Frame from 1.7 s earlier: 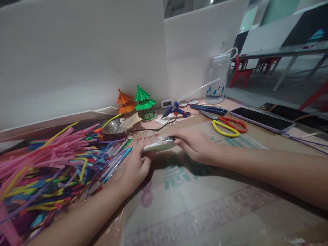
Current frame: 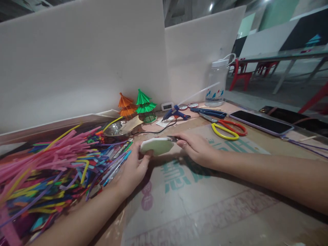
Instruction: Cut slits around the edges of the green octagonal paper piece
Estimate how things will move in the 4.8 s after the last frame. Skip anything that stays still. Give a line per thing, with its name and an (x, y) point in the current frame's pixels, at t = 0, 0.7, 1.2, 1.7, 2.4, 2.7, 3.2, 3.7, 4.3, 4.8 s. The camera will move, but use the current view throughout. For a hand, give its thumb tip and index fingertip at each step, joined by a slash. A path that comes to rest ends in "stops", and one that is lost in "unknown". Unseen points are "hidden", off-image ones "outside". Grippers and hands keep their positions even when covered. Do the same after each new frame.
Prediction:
small metal snips: (174, 139) (174, 139) (173, 139) (172, 140) (173, 142) (172, 143) (175, 133) (179, 144) (174, 142) (171, 147)
left hand: (149, 150)/(148, 146) (151, 154)/(149, 145) (152, 153)/(150, 145) (153, 155)/(151, 145) (150, 153)/(149, 146) (150, 154)/(150, 146) (151, 150)/(149, 145) (152, 150)/(151, 145) (150, 152)/(152, 147) (151, 154)/(154, 151)
right hand: (176, 140)/(170, 139) (176, 140)/(170, 138) (176, 140)/(169, 138) (175, 141)/(170, 142) (174, 144)/(169, 143) (174, 145)/(169, 144) (175, 137)/(172, 136) (172, 147)/(172, 147) (175, 143)/(168, 141) (174, 147)/(172, 151)

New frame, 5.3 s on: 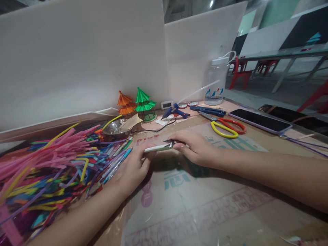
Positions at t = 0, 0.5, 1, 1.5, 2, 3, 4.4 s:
small metal snips: (171, 143) (169, 145) (178, 137) (175, 135) (174, 135) (175, 137) (170, 143)
left hand: (151, 153)/(155, 148) (151, 155)/(157, 149) (155, 150)/(153, 142) (154, 150)/(153, 142) (154, 151)/(153, 145) (154, 151)/(153, 142) (153, 155)/(156, 150)
right hand: (173, 145)/(165, 142) (172, 145)/(166, 146) (171, 142)/(172, 143) (173, 140)/(170, 139) (175, 138)/(169, 136) (174, 140)/(170, 138) (172, 146)/(166, 144)

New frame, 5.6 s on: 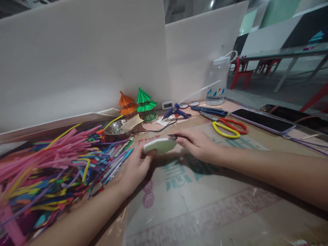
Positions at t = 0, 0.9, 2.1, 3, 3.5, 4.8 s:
small metal snips: (173, 137) (171, 140) (170, 144) (168, 145) (179, 134) (174, 138)
left hand: (153, 150)/(154, 143) (153, 152)/(154, 145) (153, 153)/(155, 150) (156, 156)/(159, 151) (156, 149)/(154, 143) (152, 152)/(153, 143)
right hand: (176, 139)/(168, 137) (175, 141)/(168, 141) (175, 145)/(168, 144) (173, 146)/(169, 149) (173, 141)/(170, 134) (175, 141)/(169, 138)

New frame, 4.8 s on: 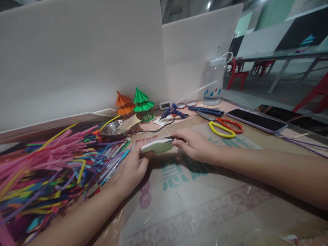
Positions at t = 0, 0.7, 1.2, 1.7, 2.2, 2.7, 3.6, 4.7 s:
small metal snips: (171, 138) (171, 138) (171, 140) (169, 142) (166, 141) (166, 145) (171, 136) (171, 138)
left hand: (149, 152)/(150, 144) (149, 151)/(150, 144) (149, 153)/(152, 147) (152, 154)/(153, 151) (152, 154)/(153, 150) (153, 157)/(155, 151) (154, 152)/(153, 143) (153, 152)/(152, 142)
right hand: (172, 141)/(166, 138) (172, 140)/(169, 140) (171, 143)/(167, 141) (170, 145)/(168, 147) (170, 143)/(163, 142) (170, 143)/(166, 146) (173, 138)/(166, 135) (172, 139)/(166, 135)

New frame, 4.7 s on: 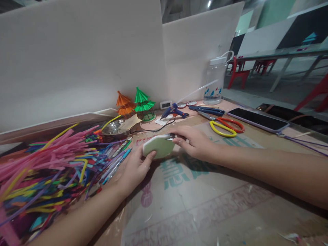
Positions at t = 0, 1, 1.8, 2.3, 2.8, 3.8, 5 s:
left hand: (154, 151)/(153, 142) (158, 155)/(159, 148) (156, 150)/(152, 142) stops
right hand: (172, 138)/(167, 135) (171, 142)/(163, 138) (173, 141)/(170, 142) (175, 135)/(169, 137) (173, 139)/(168, 140) (173, 141)/(166, 138) (173, 140)/(168, 140)

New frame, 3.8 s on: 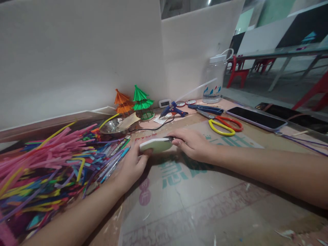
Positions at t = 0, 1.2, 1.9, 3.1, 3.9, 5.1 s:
left hand: (149, 149)/(150, 141) (149, 149)/(150, 141) (151, 151)/(152, 147) (151, 154)/(152, 147) (151, 152)/(153, 148) (152, 154)/(154, 150)

